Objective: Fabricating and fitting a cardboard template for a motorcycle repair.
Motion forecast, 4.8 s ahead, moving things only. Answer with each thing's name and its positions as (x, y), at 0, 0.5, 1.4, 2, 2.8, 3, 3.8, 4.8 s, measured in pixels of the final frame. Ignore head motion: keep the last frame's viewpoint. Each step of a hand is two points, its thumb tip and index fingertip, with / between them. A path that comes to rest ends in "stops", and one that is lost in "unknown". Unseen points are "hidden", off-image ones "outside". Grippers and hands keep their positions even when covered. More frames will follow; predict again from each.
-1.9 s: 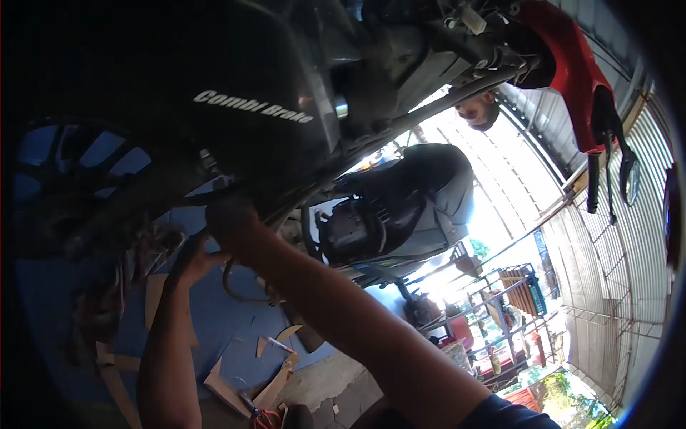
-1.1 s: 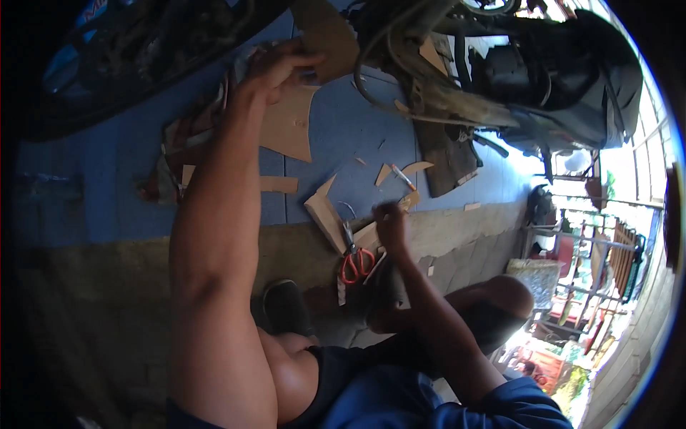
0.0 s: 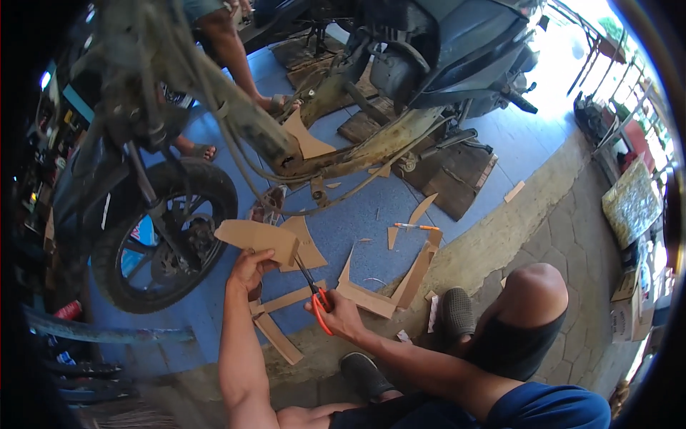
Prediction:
long rounded cardboard template: (257, 240) (261, 260) (253, 273) (267, 285) (270, 281) (269, 280) (263, 284) (268, 278)
wide flared cardboard piece: (304, 245) (304, 245) (285, 236) (261, 190) (310, 179) (313, 183) hidden hidden
orange-handled scissors: (316, 295) (333, 300) (341, 319) stops
left hand: (270, 252)/(272, 240) (283, 267)/(279, 259) (265, 278)/(268, 270) (281, 290)/(281, 285) (280, 286)/(283, 283) (280, 286)/(283, 283) (275, 289)/(276, 285) (285, 181)/(299, 175)
right hand: (307, 308)/(325, 305) (323, 304)/(336, 306) (312, 243)/(315, 245) (291, 193)/(288, 196) (348, 176)/(346, 180) (355, 182)/(354, 186) (345, 173)/(341, 180) (353, 169)/(347, 170)

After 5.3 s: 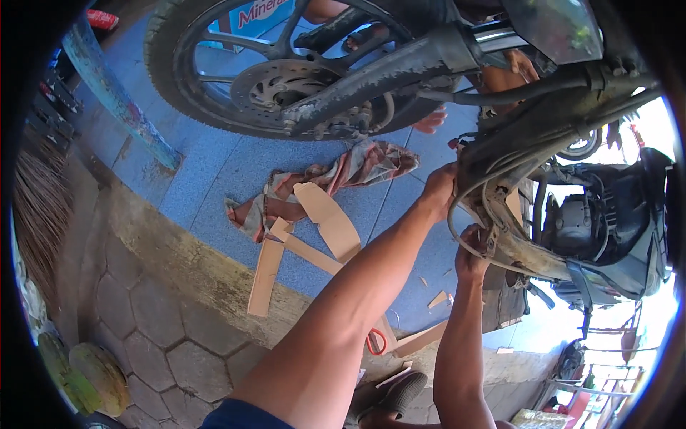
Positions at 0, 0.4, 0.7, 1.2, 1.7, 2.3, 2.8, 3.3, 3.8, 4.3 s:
left hand: (464, 163)/(474, 163) (463, 162)/(476, 165) (465, 163)/(476, 168) (463, 163)/(470, 161) (461, 162)/(464, 158) (460, 166)/(463, 160) (452, 160)/(467, 155) (453, 166)/(470, 158) stops
right hand: (488, 234)/(485, 222) (478, 248)/(471, 240) (460, 325)/(456, 320) (471, 418)/(474, 389) (475, 420)/(478, 389) (479, 419)/(482, 388) (464, 385)/(467, 354) (465, 164)/(466, 151) (480, 134)/(472, 118) (500, 136)/(498, 135)

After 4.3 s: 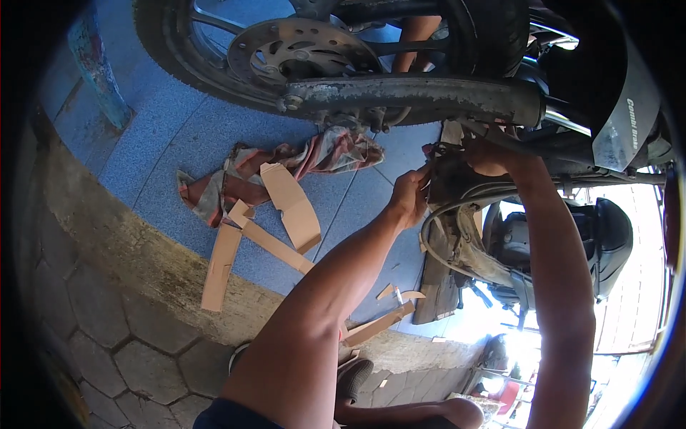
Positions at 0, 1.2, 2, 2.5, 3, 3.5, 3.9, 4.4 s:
left hand: (423, 172)/(439, 161) (423, 177)/(433, 162) (413, 172)/(421, 160) (411, 159)/(429, 167) unknown
right hand: (482, 156)/(477, 153) (418, 398)/(415, 373) (431, 413)/(434, 388) (429, 416)/(423, 396) (441, 394)/(438, 372) (442, 392)/(439, 371) (446, 390)/(441, 368) (448, 390)/(443, 365)

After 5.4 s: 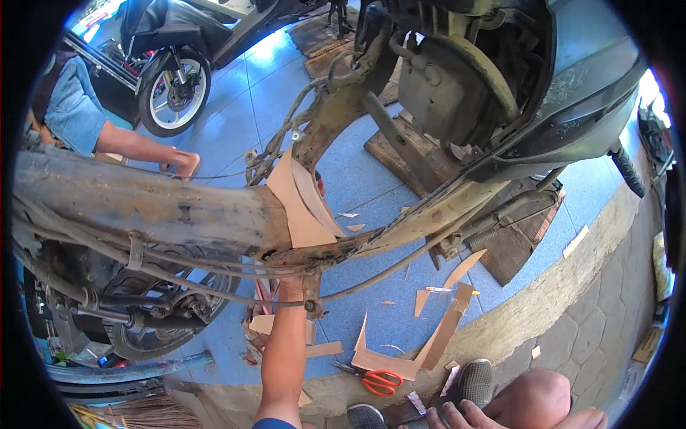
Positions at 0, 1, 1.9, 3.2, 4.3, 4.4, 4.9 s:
right hand: outside/(414, 426) outside outside outside outside outside (324, 351)/(320, 328)

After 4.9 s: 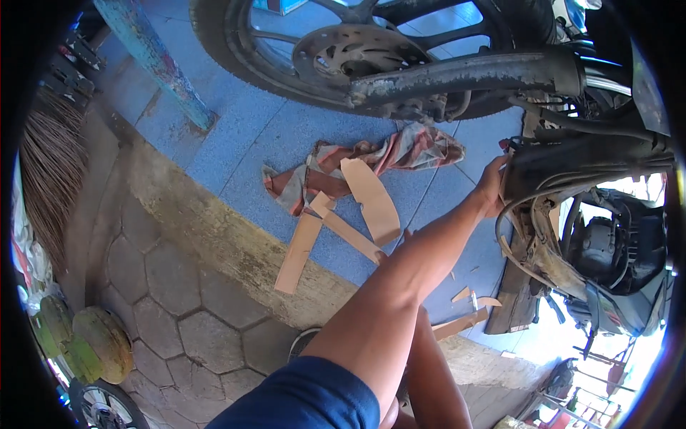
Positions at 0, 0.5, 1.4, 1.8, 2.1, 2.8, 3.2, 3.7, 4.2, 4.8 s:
long rounded cardboard template: (372, 199) (416, 308) (501, 185) (520, 176) (512, 184) (512, 184) (511, 187) (511, 189) (505, 182) (505, 183)
left hand: (507, 152)/(533, 168) (499, 151)/(525, 166) (492, 146)/(519, 156) (499, 150)/(529, 169) (505, 155)/(527, 167) (508, 161)/(527, 173) stops
right hand: (383, 262)/(403, 241) (418, 315)/(428, 295) (528, 155)/(528, 147) (541, 149)/(539, 132) (534, 145)/(532, 138) (528, 143)/(529, 133) (524, 161)/(527, 148) (528, 180)/(526, 156) (529, 148)/(526, 125) (529, 168)/(526, 146)

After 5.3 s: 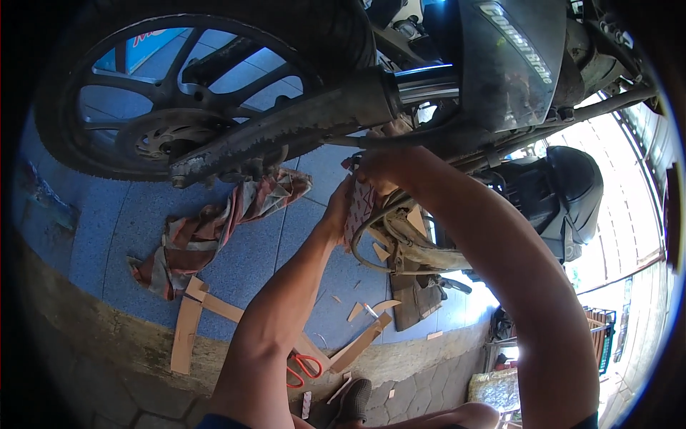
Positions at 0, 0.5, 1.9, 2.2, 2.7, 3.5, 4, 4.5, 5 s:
long rounded cardboard template: (359, 206) (319, 176) (367, 182) (364, 185) (361, 172) (367, 174) (370, 180) (369, 188) (365, 177)
right hand: (380, 190)/(370, 169) (347, 159)/(340, 152) (357, 142)/(357, 136) (364, 191)/(360, 160) (370, 204)/(366, 163) (385, 168)/(378, 141) (402, 200)/(393, 171) (381, 195)/(371, 166) (370, 154)/(368, 136)

